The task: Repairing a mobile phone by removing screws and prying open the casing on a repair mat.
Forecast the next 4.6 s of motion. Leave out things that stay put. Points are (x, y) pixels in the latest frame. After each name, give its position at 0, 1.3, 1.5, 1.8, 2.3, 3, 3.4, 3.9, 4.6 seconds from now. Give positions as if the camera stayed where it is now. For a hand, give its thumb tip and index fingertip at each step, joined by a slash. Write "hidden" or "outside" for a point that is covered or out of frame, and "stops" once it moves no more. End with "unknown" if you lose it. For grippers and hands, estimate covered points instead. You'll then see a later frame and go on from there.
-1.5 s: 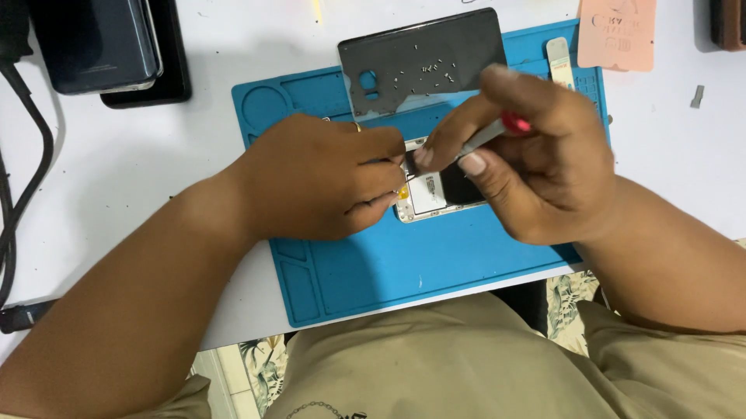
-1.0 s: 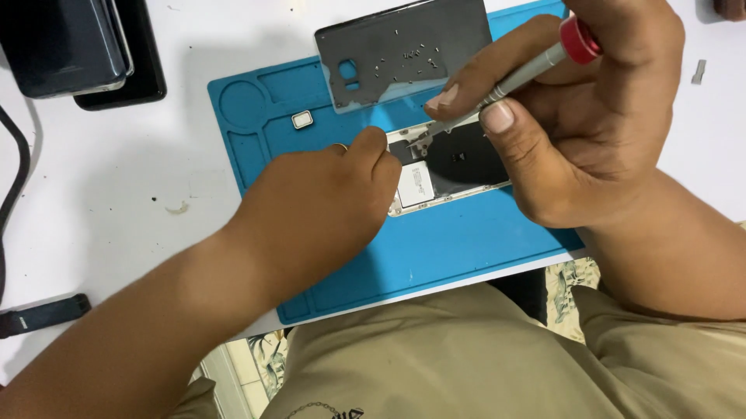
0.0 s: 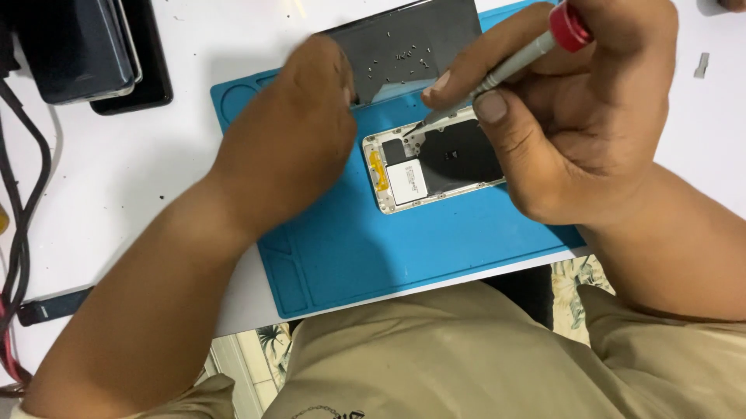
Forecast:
silver precision screwdriver with red cap: (499, 76) (480, 58) (492, 52) (509, 44) (521, 46) (510, 51) (489, 66) (413, 196) (417, 220)
left hand: (354, 103)/(344, 102) (286, 119)/(292, 125) (247, 125)/(273, 143) (264, 114)/(282, 113) (315, 75)/(290, 86) (316, 108)/(313, 83) (281, 125)/(272, 117) (365, 187)/(365, 170) (364, 183)/(362, 174)
right hand: (486, 94)/outside (476, 61)/outside (492, 51)/outside (516, 41)/outside (533, 41)/outside (520, 47)/outside (504, 49)/outside (413, 212)/(399, 175) (393, 235)/(378, 247)

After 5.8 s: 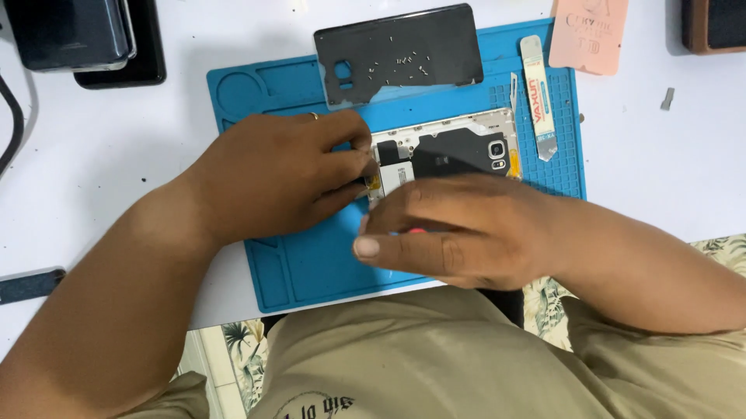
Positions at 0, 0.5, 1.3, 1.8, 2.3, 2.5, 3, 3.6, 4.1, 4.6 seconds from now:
silver precision screwdriver with red cap: (408, 229) (402, 229) (408, 219) (410, 222) (413, 224) (421, 214) (407, 225) (508, 132) (519, 125) hidden
gold smartphone with back removed: (443, 154) (442, 157) (439, 155) (433, 159) (432, 158) (432, 158) (433, 158) (431, 166) (439, 168) (435, 160)
left hand: (362, 186)/(353, 172) (362, 189)/(359, 175) (350, 189)/(363, 160) (338, 184)/(354, 147) (337, 186)/(327, 161) (341, 191)/(337, 166) (352, 202)/(356, 181) (358, 200)/(354, 209) (359, 209)/(358, 220) (353, 195)/(349, 192)
right hand: (402, 256)/(363, 242) (394, 256)/(364, 255) (404, 230)/(369, 238) (423, 239)/(376, 238) (417, 241)/(383, 245) (423, 237)/(379, 232) (406, 238)/(374, 248) (485, 159)/(581, 18) (478, 160)/(562, 41) (413, 217)/(401, 192)

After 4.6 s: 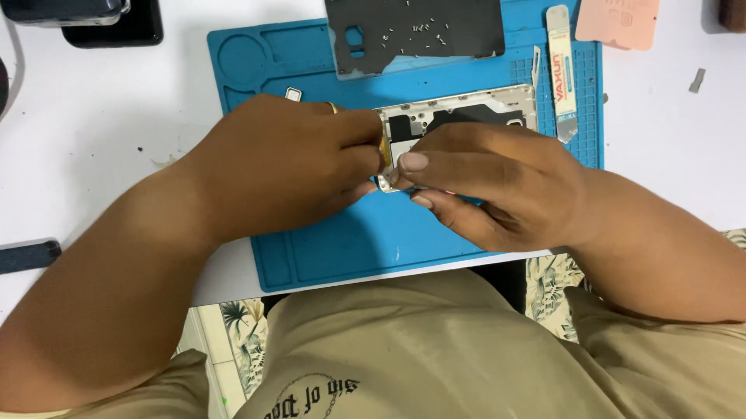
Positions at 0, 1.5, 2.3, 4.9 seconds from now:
left hand: (361, 174)/(357, 170) (364, 169)/(358, 168) (364, 176)/(359, 165) (377, 177)/(385, 191)
right hand: (428, 196)/(420, 167) (427, 198)/(415, 179) (426, 207)/(390, 214) unknown

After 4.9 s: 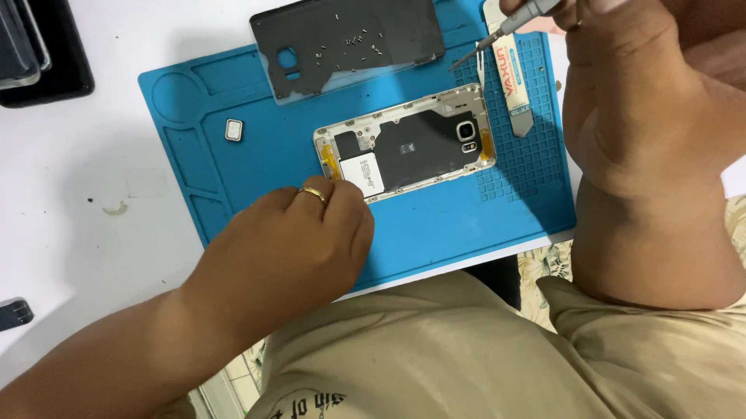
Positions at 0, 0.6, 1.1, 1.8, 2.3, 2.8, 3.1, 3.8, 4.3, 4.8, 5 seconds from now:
silver precision screwdriver with red cap: hidden hidden (522, 12) outside outside outside outside outside outside stops
small square speaker magnet: (234, 129) (234, 129) (234, 129) (234, 129) hidden hidden hidden (304, 76) (323, 54) (321, 52) (345, 56)
left hand: (329, 199)/(338, 212) (314, 197)/(330, 195) (333, 184)/(323, 189) (309, 179)/(313, 176) (328, 99)/(328, 85) (235, 151)/(227, 115) (218, 136)/(219, 135) (291, 66)/(277, 77) (308, 60)/(297, 50) (315, 59)/(321, 42) (338, 65)/(342, 47)

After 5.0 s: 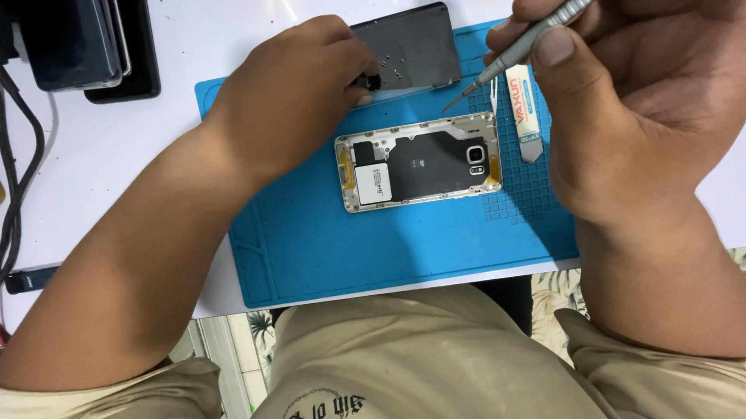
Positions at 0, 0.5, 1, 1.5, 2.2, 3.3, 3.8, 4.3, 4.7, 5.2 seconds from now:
silver precision screwdriver with red cap: (534, 37) (536, 37) (537, 38) (532, 38) (532, 34) (527, 40) (515, 52) (568, 49) (530, 95) (520, 172)
gold smartphone with back removed: (418, 163) (418, 163) (418, 163) (418, 163) (418, 163) (418, 163) (418, 163) (423, 161) (433, 167) (436, 133)
small square speaker magnet: (369, 81) (405, 75) (391, 50) hidden hidden (266, 91) stops
bunch of tiny screws: (392, 66) (406, 73) hidden hidden hidden (267, 92) stops
left hand: (362, 89)/(368, 73) (384, 76)/(391, 74) (368, 42)/(373, 52) (352, 42)/(362, 37) (334, 40)/(348, 44) (256, 93)/(273, 75) (248, 92)/(264, 60) (379, 211)/(360, 143) (380, 195)/(387, 144) (388, 189)/(387, 156)
right hand: (547, 26)/outside (548, 27)/outside (560, 21)/outside (555, 20)/outside (559, 15)/outside (547, 37)/(538, 1) (551, 47)/(529, 17) outside/(568, 32) (531, 120)/(529, 44) (591, 80)/(545, 48)

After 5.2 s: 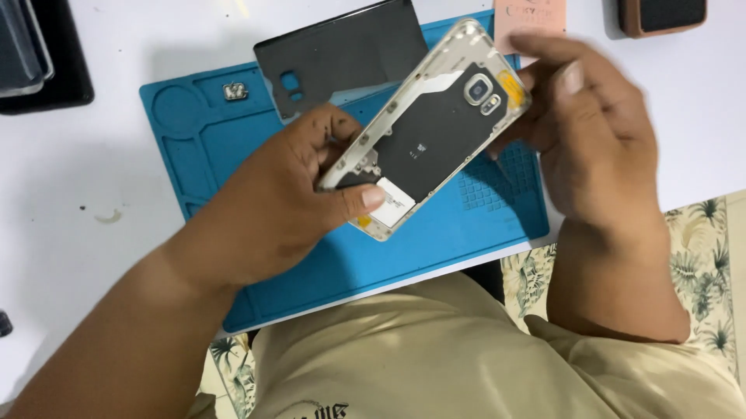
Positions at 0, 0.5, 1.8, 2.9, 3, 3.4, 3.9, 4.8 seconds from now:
silver precision screwdriver with red cap: (499, 163) (467, 190) (548, 77) (552, 46) stops
gold smartphone with back removed: (422, 130) (413, 166) (385, 184) (361, 131) (360, 137) (436, 129) (443, 133) (451, 124)
left hand: (382, 191)/(375, 157) (392, 233)/(407, 158) (348, 215)/(377, 175) (301, 106)/(308, 68) (298, 98)/(302, 81) (312, 116)/(376, 91) (353, 154)/(383, 102) (403, 206)/(366, 70)
right hand: (566, 74)/(514, 45) (473, 133)/(445, 72) (538, 89)/(564, 55) (485, 142)/(449, 73) (483, 159)/(448, 76) (502, 85)/(489, 36) (491, 89)/(470, 51) (500, 79)/(490, 43)

